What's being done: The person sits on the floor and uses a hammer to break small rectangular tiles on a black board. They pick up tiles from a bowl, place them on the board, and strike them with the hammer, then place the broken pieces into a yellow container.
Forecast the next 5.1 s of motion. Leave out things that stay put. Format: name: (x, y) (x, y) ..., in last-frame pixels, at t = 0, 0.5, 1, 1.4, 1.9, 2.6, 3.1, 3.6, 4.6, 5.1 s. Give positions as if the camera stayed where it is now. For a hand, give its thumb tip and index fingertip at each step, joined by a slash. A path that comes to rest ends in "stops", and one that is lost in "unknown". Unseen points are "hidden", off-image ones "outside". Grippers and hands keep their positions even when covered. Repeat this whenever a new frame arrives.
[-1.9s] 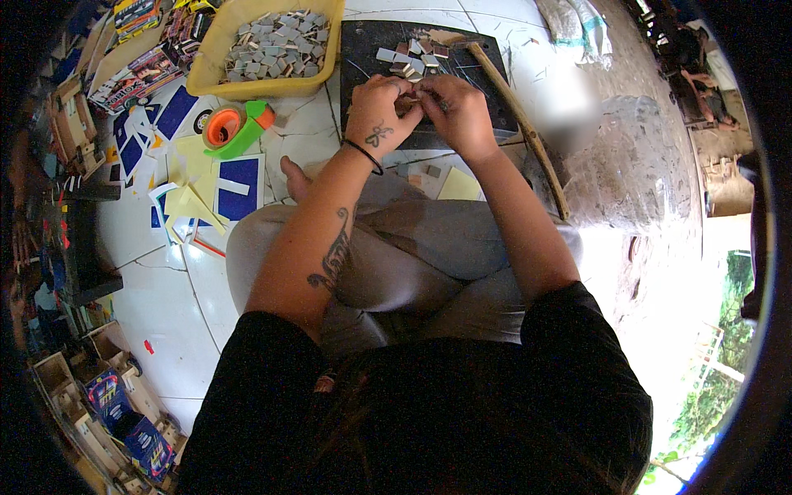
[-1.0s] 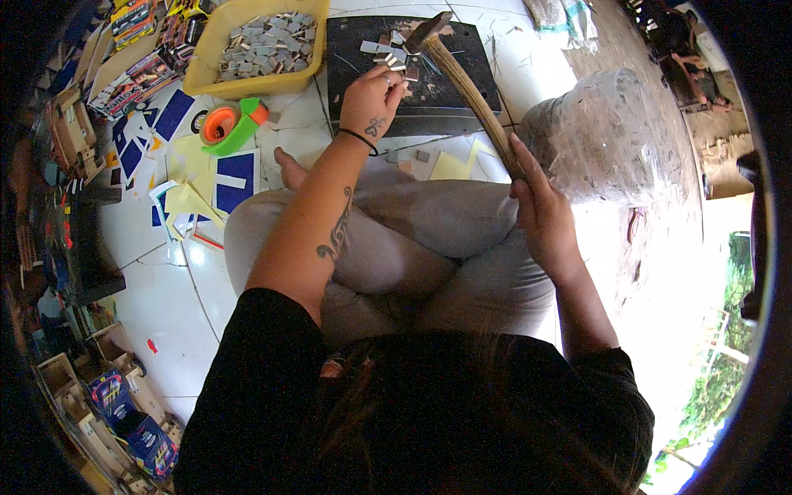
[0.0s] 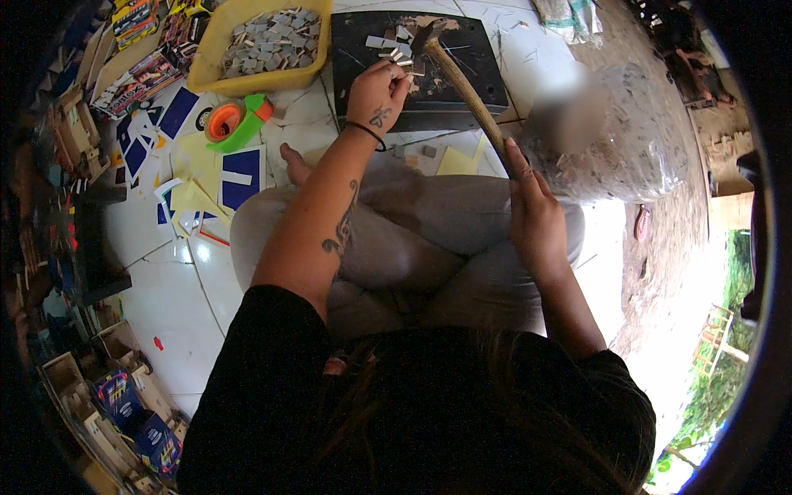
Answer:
wooden-handled hammer: (470, 97) (467, 99) (467, 109) (498, 76) (508, 59) (500, 65) stops
small grey rectangular tile: hidden hidden hidden hidden hidden (392, 80) (410, 79) (410, 81) stops
left hand: (410, 79)/(403, 81) (411, 79)/(402, 82) (409, 82)/(401, 86) (408, 80)/(401, 78) (312, 29)/(301, 12) (390, 83)/(384, 71) (406, 93)/(404, 86) stops
right hand: (517, 185)/(511, 144) (513, 190)/(505, 149) (511, 186)/(507, 141) (525, 152)/(524, 115) (498, 88)/(507, 75) (468, 63)/(467, 64) (424, 72)/(428, 70) (416, 77)/(422, 75) stops

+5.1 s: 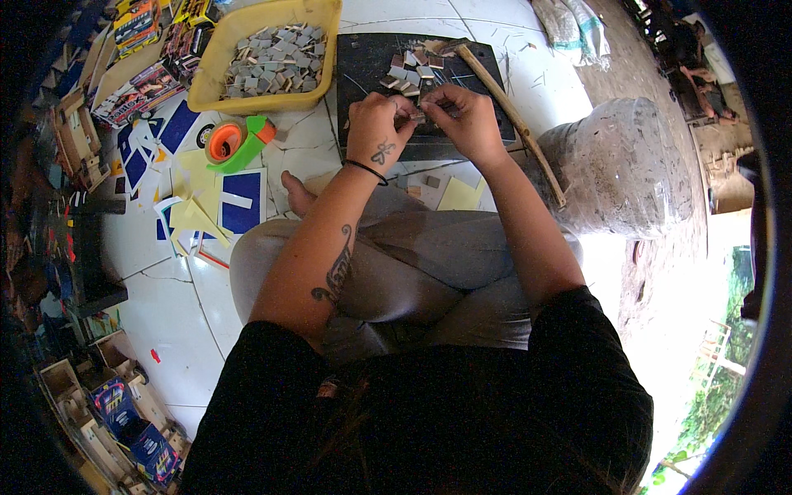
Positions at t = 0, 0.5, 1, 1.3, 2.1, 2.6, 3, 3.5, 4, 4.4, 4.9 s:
wooden-handled hammer: (510, 111) (510, 111) (510, 111) (513, 105) (496, 154) (502, 147) (521, 106) (503, 93) (511, 110) stops
small grey rectangular tile: hidden hidden hidden hidden hidden hidden hidden hidden (373, 100) (402, 106) (418, 115)
left hand: (413, 123)/(411, 115) (416, 120)/(408, 110) (420, 115)/(415, 111) (422, 112)/(414, 112) (419, 112)/(411, 114) (420, 112)/(411, 116) (416, 113)/(409, 112) (369, 79)/(357, 57) (382, 100)/(379, 94) (404, 127)/(402, 118) (415, 121)/(418, 112)
right hand: (428, 108)/(428, 102) (428, 109)/(426, 103) (456, 110)/(459, 89) (524, 136)/(529, 110) (527, 237)/(534, 197) (524, 235)/(531, 194) (538, 159)/(541, 132) (479, 114)/(487, 99) (466, 98)/(473, 100) (458, 98)/(467, 93) (458, 97)/(456, 93)

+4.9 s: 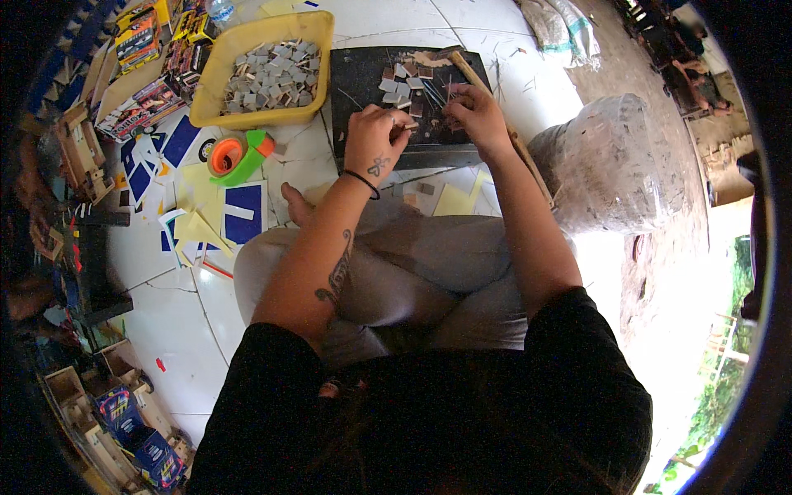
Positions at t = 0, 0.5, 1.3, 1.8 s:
thin metal pin: (443, 110) (417, 117) (413, 119) (425, 109)
right hand: (448, 106)/(446, 102) (424, 115)/(425, 112) (420, 119)/(420, 113) (430, 108)/(429, 103)

